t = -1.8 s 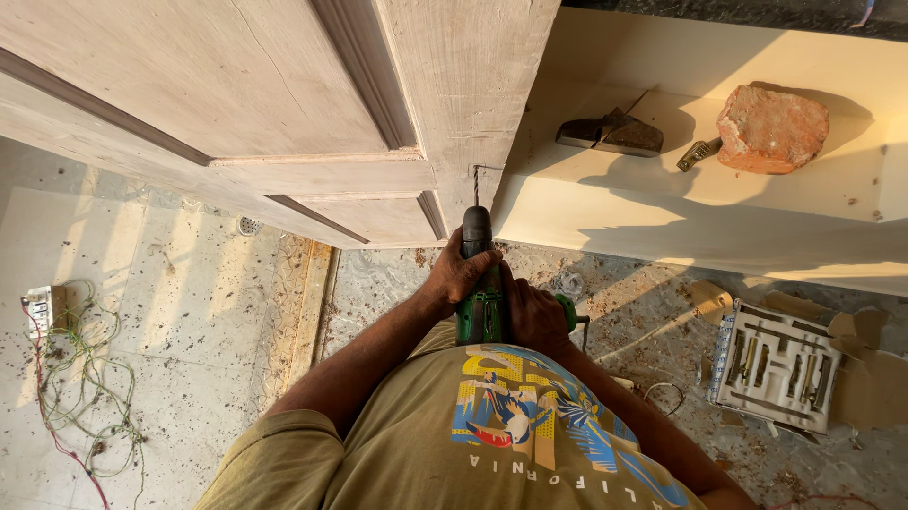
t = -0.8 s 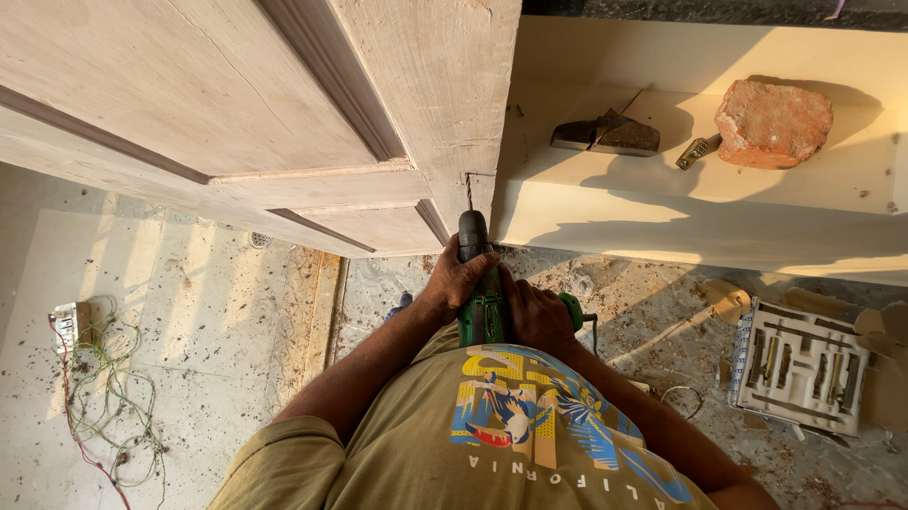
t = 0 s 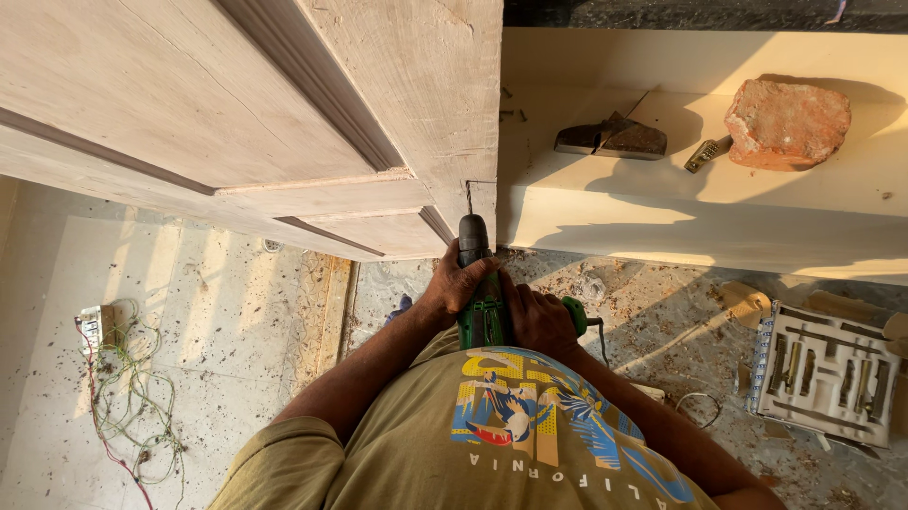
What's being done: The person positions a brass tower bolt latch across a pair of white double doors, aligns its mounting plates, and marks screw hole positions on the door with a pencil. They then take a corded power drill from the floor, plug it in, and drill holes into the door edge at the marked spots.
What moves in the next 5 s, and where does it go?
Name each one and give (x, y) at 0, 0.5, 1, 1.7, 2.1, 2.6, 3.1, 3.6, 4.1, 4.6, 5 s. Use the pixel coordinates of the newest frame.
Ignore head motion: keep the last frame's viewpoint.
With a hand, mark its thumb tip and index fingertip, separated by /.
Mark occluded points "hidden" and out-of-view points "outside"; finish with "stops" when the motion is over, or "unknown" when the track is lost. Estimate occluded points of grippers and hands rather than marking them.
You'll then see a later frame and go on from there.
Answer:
left hand: (496, 263)/(482, 248) (493, 260)/(479, 248) (493, 257)/(482, 246) (492, 265)/(478, 252) (501, 265)/(484, 246) (513, 252)/(495, 233) (507, 274)/(493, 257) (495, 262)/(482, 248) (495, 256)/(475, 242) (498, 257)/(480, 250) (499, 257)/(481, 248)

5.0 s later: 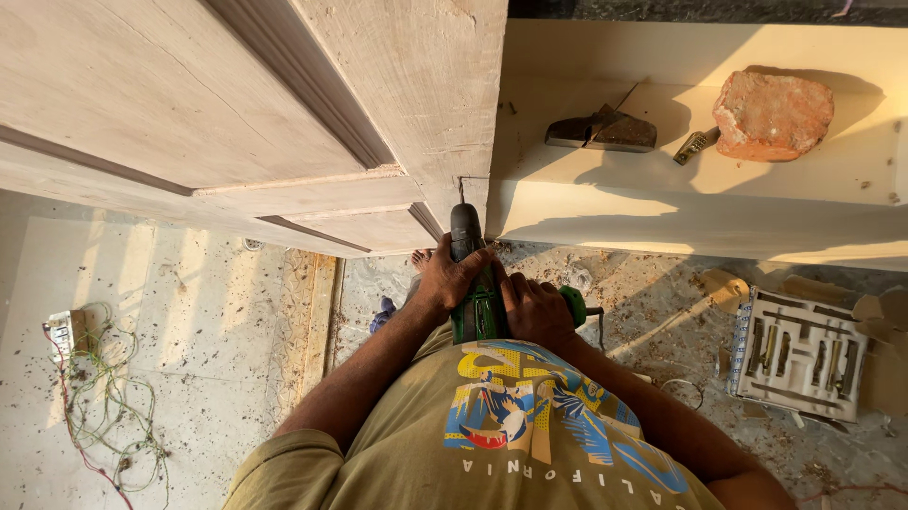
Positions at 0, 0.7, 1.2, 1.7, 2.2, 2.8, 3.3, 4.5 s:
green corded power drill: (477, 288) (473, 284) (481, 290) (493, 303) (492, 289) (482, 310) (479, 303) (469, 277)
left hand: (489, 252)/(470, 243) (487, 249)/(470, 243) (492, 251)/(473, 244) (507, 266)/(482, 251) (512, 254)/(489, 237) (498, 273)/(480, 259) (493, 264)/(473, 254) (473, 265)/(474, 275)
right hand: (505, 302)/(501, 260) (499, 298)/(498, 254) (505, 305)/(503, 257) (512, 321)/(516, 274) (518, 308)/(520, 262) (510, 323)/(509, 285) (499, 320)/(503, 271) (500, 295)/(495, 250)

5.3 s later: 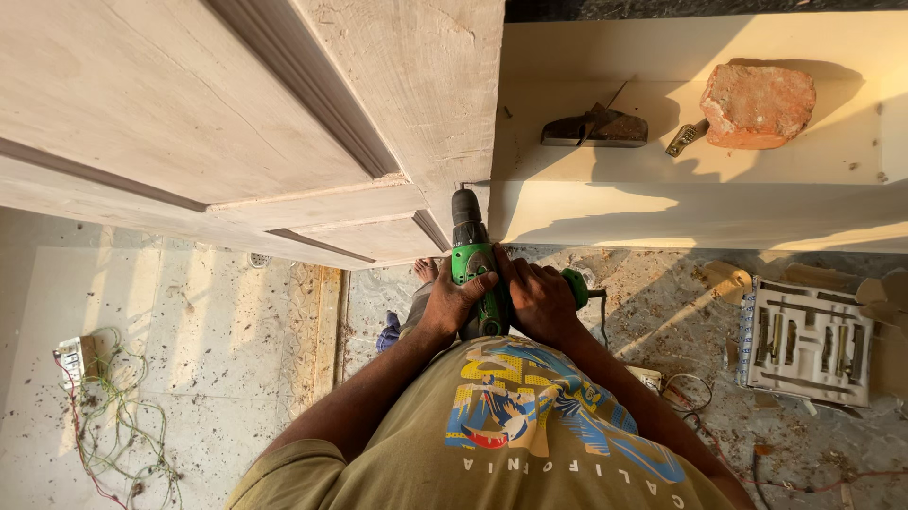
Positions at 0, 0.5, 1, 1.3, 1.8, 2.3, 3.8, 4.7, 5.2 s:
green corded power drill: (477, 271) (479, 289) (484, 311) (485, 301) (485, 304) (479, 303) (477, 301) stops
left hand: (492, 276)/(474, 257) (496, 301)/(473, 275) (500, 324)/(478, 303) (500, 312)/(482, 288) (499, 312)/(480, 289) (493, 314)/(476, 287) (490, 344)/(484, 339) stops
right hand: (502, 293)/(501, 243) (512, 307)/(504, 264) (513, 331)/(506, 288) (515, 322)/(507, 279) (515, 323)/(507, 280) (509, 323)/(504, 280) (500, 319)/(499, 276) stops

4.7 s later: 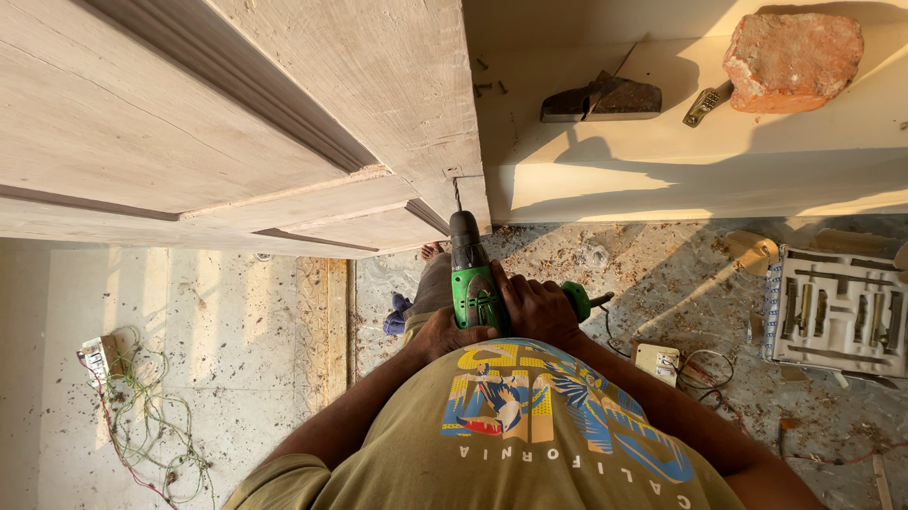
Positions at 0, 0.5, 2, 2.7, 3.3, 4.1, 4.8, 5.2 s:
green corded power drill: (477, 288) (477, 286) (496, 291) (490, 298) (481, 289) (482, 283) (480, 277) (480, 275)
left hand: (492, 333)/(486, 331) (492, 332)/(486, 330) (504, 340)/(498, 327) (499, 344)/(497, 326) (493, 327)/(494, 314) stops
right hand: (503, 307)/(499, 261) (503, 305)/(500, 259) (520, 315)/(522, 266) (515, 317)/(514, 270) (506, 308)/(503, 260) (509, 303)/(502, 253) stops

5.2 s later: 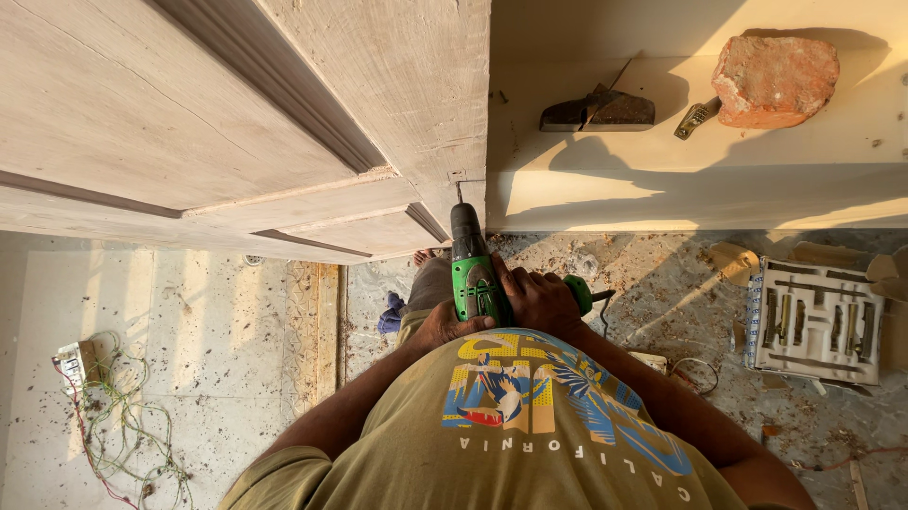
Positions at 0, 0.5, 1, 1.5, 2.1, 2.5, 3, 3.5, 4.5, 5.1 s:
green corded power drill: (477, 279) (481, 285) (502, 298) (498, 285) (488, 293) (488, 291) (485, 297) (484, 277) (476, 262) (485, 267)
left hand: (490, 320)/(486, 319) (488, 325)/(496, 312) (510, 344)/(503, 328) (508, 329)/(499, 314) (500, 335)/(494, 320) (498, 336)/(494, 318) (497, 341)/(492, 321) (500, 324)/(494, 301) (491, 299)/(484, 284) (500, 298)/(489, 288)
right hand: (502, 300)/(499, 252) (505, 306)/(503, 258) (530, 317)/(528, 272) (516, 313)/(524, 260) (507, 319)/(510, 266) (509, 314)/(508, 264) (506, 318)/(506, 270) (512, 295)/(505, 251) (501, 283)/(498, 234) (506, 291)/(505, 239)

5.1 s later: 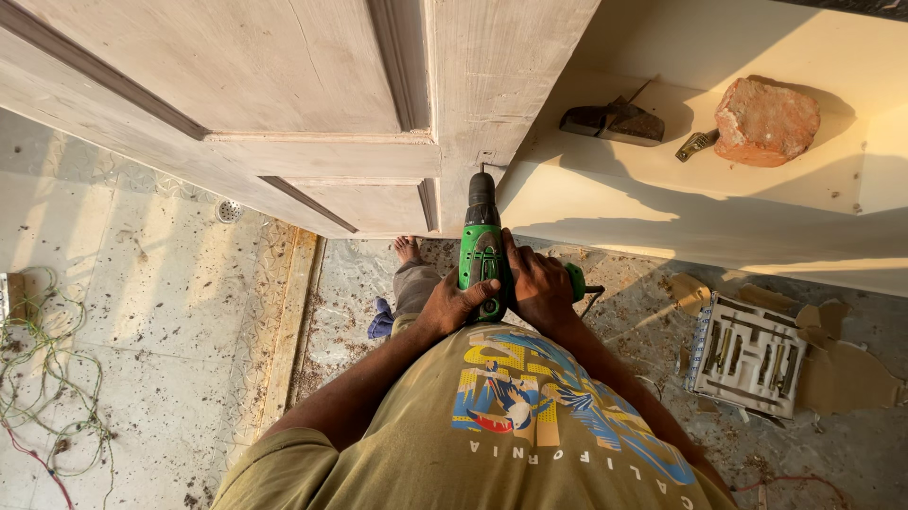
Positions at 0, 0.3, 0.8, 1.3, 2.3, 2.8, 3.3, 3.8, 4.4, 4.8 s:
green corded power drill: (484, 252) (484, 258) (482, 271) (485, 276) (483, 253) (486, 247) (490, 269) (491, 262) (489, 254) (487, 243)
left hand: (496, 283)/(481, 275) (497, 291)/(478, 281) (498, 310)/(479, 298) (499, 316)/(480, 301) (496, 286)/(479, 278) (497, 276)/(476, 274) (505, 308)/(476, 295) (509, 299)/(476, 288) (504, 287)/(478, 283) (504, 274)/(478, 267)
right hand: (499, 278)/(509, 228) (498, 284)/(510, 235) (502, 296)/(509, 249) (502, 302)/(509, 255) (504, 280)/(509, 230) (501, 276)/(513, 225) (509, 294)/(517, 249) (509, 287)/(518, 240) (510, 283)/(517, 232) (508, 273)/(514, 221)

